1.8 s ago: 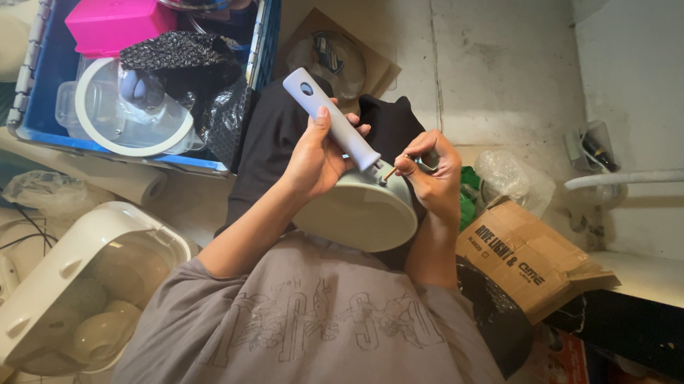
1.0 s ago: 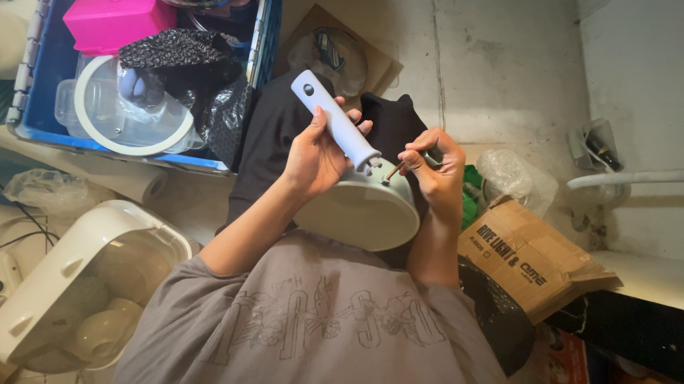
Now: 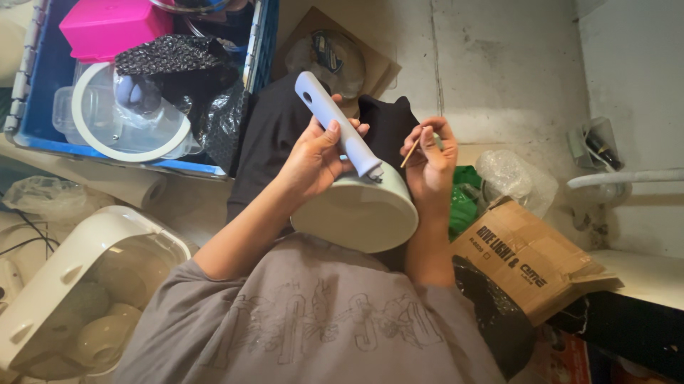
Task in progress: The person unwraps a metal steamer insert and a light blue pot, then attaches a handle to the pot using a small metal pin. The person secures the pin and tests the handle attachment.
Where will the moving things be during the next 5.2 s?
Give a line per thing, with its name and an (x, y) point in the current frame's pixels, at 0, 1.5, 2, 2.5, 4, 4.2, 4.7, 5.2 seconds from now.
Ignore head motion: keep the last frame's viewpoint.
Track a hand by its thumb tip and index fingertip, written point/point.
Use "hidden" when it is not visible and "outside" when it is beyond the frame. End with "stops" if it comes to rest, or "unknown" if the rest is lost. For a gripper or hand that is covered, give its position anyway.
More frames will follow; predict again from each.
lavender pot handle: (338, 125) (351, 105) (350, 107) (348, 103) (373, 92) (367, 93) (377, 91) (370, 93)
long brass pin: (409, 154) (389, 140) stops
small metal key tool: (437, 141) hidden hidden (404, 131) (397, 134) (397, 135) hidden hidden
left hand: (334, 121)/(336, 95) (348, 96)/(363, 107) (348, 95)/(362, 107) (352, 95)/(354, 98) (374, 132)/(382, 107) (375, 135)/(384, 110) (376, 141)/(386, 120) (369, 140)/(378, 132)
right hand: (428, 128)/(424, 124) (402, 114)/(398, 114) (402, 111)/(398, 112) (405, 109)/(403, 110) (396, 112)/(392, 114) (397, 115)/(394, 114) (398, 115)/(397, 117) (401, 115)/(399, 117)

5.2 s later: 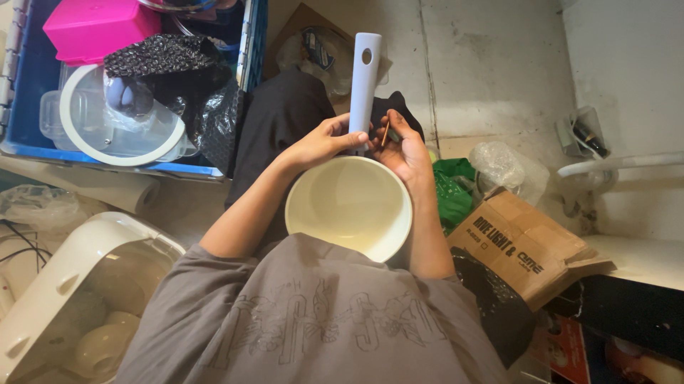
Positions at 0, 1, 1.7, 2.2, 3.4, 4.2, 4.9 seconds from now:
light blue pot: (348, 206) (350, 214) (353, 216) (383, 219) (362, 208) (351, 202) (316, 201)
lavender pot handle: (363, 91) (378, 104) (359, 103) (418, 106) (417, 103) (385, 83) (302, 83)
left hand: (365, 137)/(372, 129) (365, 164)/(381, 165) (350, 173)/(354, 136) (391, 164)/(405, 158) (381, 144)/(397, 153) (375, 128)/(372, 135) (298, 130)/(322, 133)
right hand: (395, 112)/(393, 114) (413, 131)/(409, 130) (380, 156)/(377, 157) (432, 179)/(429, 177) (428, 96)/(411, 92) (398, 84)/(380, 91) (345, 143)/(346, 151)

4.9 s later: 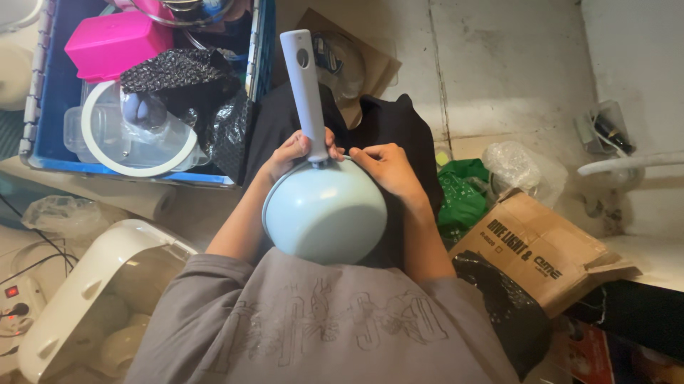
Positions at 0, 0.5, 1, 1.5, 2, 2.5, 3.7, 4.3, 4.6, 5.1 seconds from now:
light blue pot: (325, 210) (329, 215) (331, 214) (333, 213) (333, 212) (333, 211) (345, 213) stops
lavender pot handle: (307, 96) (317, 97) (317, 107) (316, 99) (321, 93) (331, 95) (331, 101) (357, 86) (400, 169) (395, 179)
long brass pin: hidden hidden hidden hidden hidden hidden hidden (431, 129) (440, 147) (433, 148)
small metal key tool: hidden hidden hidden hidden hidden hidden (393, 153) (444, 144) (464, 155) (465, 160)
left hand: (304, 142)/(328, 144) (309, 143)/(335, 148) (309, 123)/(334, 135) (312, 127)/(338, 138) (323, 138)/(345, 147) (332, 152)/(350, 156) (320, 97)/(356, 105) (373, 140)/(376, 120) (372, 159)/(387, 135) (371, 165)/(390, 142)
right hand: (352, 152)/(354, 160) (356, 158)/(358, 163) (358, 156)/(360, 160) (360, 156)/(362, 160) (362, 156)/(360, 159) (361, 156)/(359, 157) (382, 148)/(384, 124) (425, 128)/(426, 126) (449, 139)/(453, 138) (450, 144)/(455, 144)

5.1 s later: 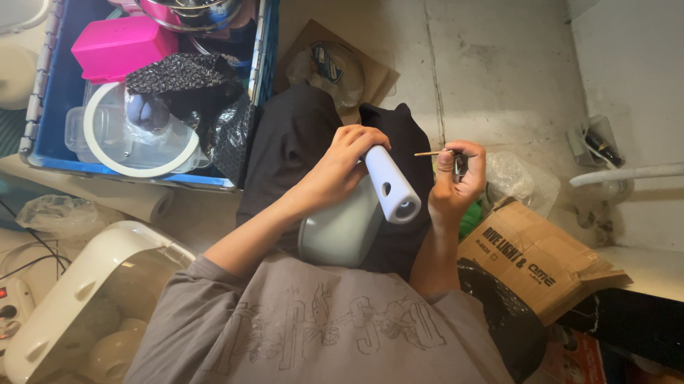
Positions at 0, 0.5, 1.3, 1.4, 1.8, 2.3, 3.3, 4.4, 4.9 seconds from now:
lavender pot handle: (391, 183) (340, 98) (316, 98) (311, 95) (304, 99) (362, 145) (365, 149) (363, 156) (364, 110)
long brass pin: (429, 154) (424, 153) (419, 153) (419, 153) (410, 156) (431, 172) (386, 169) hidden hidden
small metal key tool: (460, 165) (456, 165) (454, 162) (453, 163) (445, 172) (482, 193) hidden hidden hidden
left hand: (368, 169)/(386, 147) (355, 135)/(377, 138) (323, 114)/(353, 119) (324, 118)/(352, 120) (345, 130)/(360, 119) (339, 142)/(357, 113) (339, 146)/(355, 118) (339, 151)/(356, 122) (347, 140)/(353, 116)
right hand: (445, 150)/(450, 150) (439, 149)/(444, 148) (436, 147)/(444, 143) (436, 148)/(442, 143) (426, 151)/(431, 146) (450, 176)/(468, 173) (395, 173)/(403, 172) (395, 175)/(401, 172) (405, 130)/(409, 111)

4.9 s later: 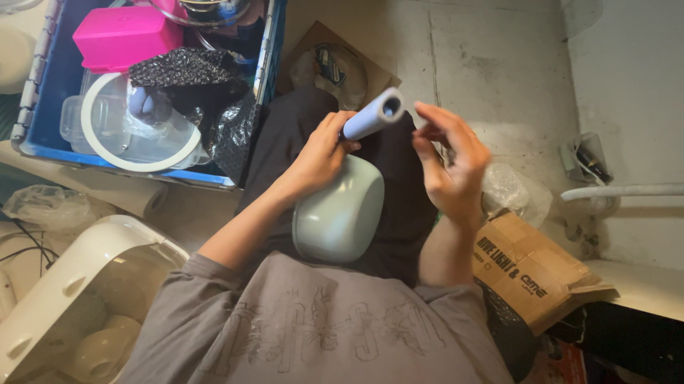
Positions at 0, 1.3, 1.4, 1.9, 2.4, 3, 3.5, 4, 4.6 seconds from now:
lavender pot handle: (372, 115) outside outside (416, 156) (426, 168) (400, 164) (411, 190) (319, 34) (308, 38)
small metal key tool: hidden (428, 140) (438, 140) (452, 216) (455, 223) hidden hidden (461, 174) hidden
left hand: (352, 144)/(360, 120) outside outside (383, 121)/(411, 101) (394, 133)/(420, 114) (380, 153)/(398, 126) (382, 160)/(403, 141) (346, 84)/(356, 62) (334, 95)/(353, 65)
right hand: (415, 138)/(420, 119) (406, 132)/(402, 117) (416, 129)/(409, 115) (426, 199)/(457, 150) (425, 203)/(456, 160) (404, 168)/(430, 139) (415, 206)/(439, 182) (440, 153)/(449, 134) (371, 126)/(351, 118)

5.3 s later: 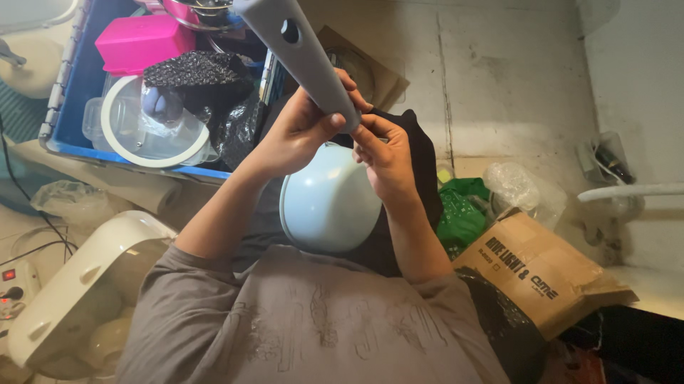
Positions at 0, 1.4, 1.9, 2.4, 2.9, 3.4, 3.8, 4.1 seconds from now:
light blue pot: (330, 199) (366, 230) (368, 226) (361, 228) (348, 208) stops
lavender pot handle: (305, 59) (331, 82) (394, 179) (354, 137) (331, 90) (321, 92) (325, 96) (325, 97)
left hand: (342, 116)/(349, 85) (340, 129)/(355, 99) (375, 154)/(402, 139) (367, 170)/(390, 139) (347, 142)/(363, 111) (336, 138)/(349, 109) stops
right hand: (356, 126)/(347, 124) (377, 179)/(378, 175) (411, 228)/(415, 220) (392, 188)/(394, 187) (344, 143)/(349, 133) (344, 141)/(350, 147) stops

